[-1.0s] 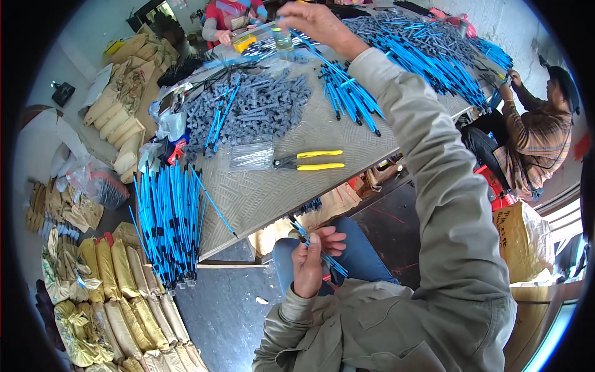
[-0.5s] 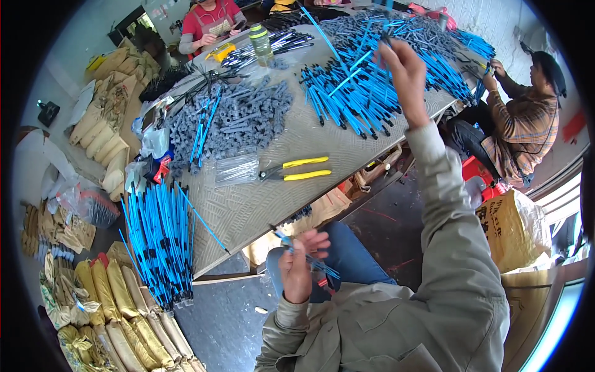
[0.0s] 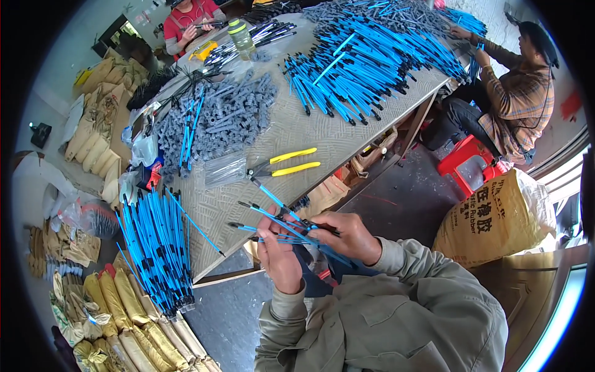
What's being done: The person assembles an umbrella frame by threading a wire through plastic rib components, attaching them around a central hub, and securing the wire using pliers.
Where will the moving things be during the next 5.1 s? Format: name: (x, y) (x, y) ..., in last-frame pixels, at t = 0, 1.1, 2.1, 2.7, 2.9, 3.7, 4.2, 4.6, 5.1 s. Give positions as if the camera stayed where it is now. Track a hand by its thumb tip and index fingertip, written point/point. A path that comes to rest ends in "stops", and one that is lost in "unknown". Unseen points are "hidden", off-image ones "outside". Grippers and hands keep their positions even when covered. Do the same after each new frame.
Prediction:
bundle of blue umbrella ribs: (290, 239) (294, 254) (283, 265) (259, 259) (265, 260) (293, 267) (295, 273) (284, 252) (270, 254)
few blue umbrella ribs: hidden hidden hidden hidden hidden hidden (343, 92) (310, 201) (295, 251)
left hand: (264, 228)/(274, 208) (278, 240)/(294, 228) (257, 241)/(261, 237) (234, 245)/(242, 237) (237, 246)/(245, 242) (279, 267)/(293, 261) (276, 260)/(288, 255) (261, 235)/(268, 220) (247, 238)/(246, 237)
right hand: (315, 235)/(314, 222) (367, 116)/(372, 111) (356, 113)/(361, 112) (334, 259)/(332, 252) (335, 261)/(331, 252) (346, 96)/(351, 93) (352, 105)/(359, 103) (375, 223)/(369, 218) (349, 262)/(339, 254)

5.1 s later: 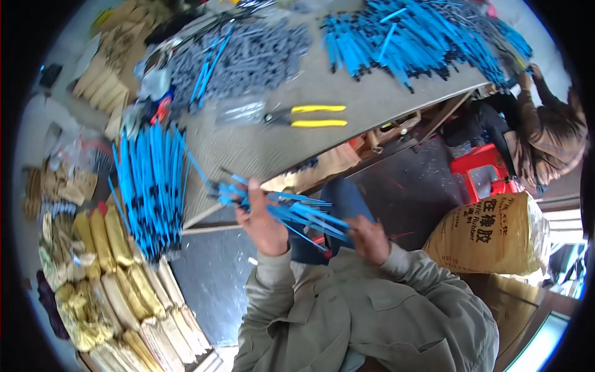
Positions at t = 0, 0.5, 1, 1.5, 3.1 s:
bundle of blue umbrella ribs: (274, 206) (278, 187) (283, 200) (286, 215) (252, 221)
left hand: (252, 184)/(252, 183) (251, 186)/(252, 185) (291, 213)/(290, 202) (282, 219)/(288, 210) (250, 204)/(245, 194)
right hand: (353, 232)/(345, 222) (370, 42)/(374, 43) (373, 41)/(374, 39) (412, 24)/(412, 21) (303, 219)/(295, 201)

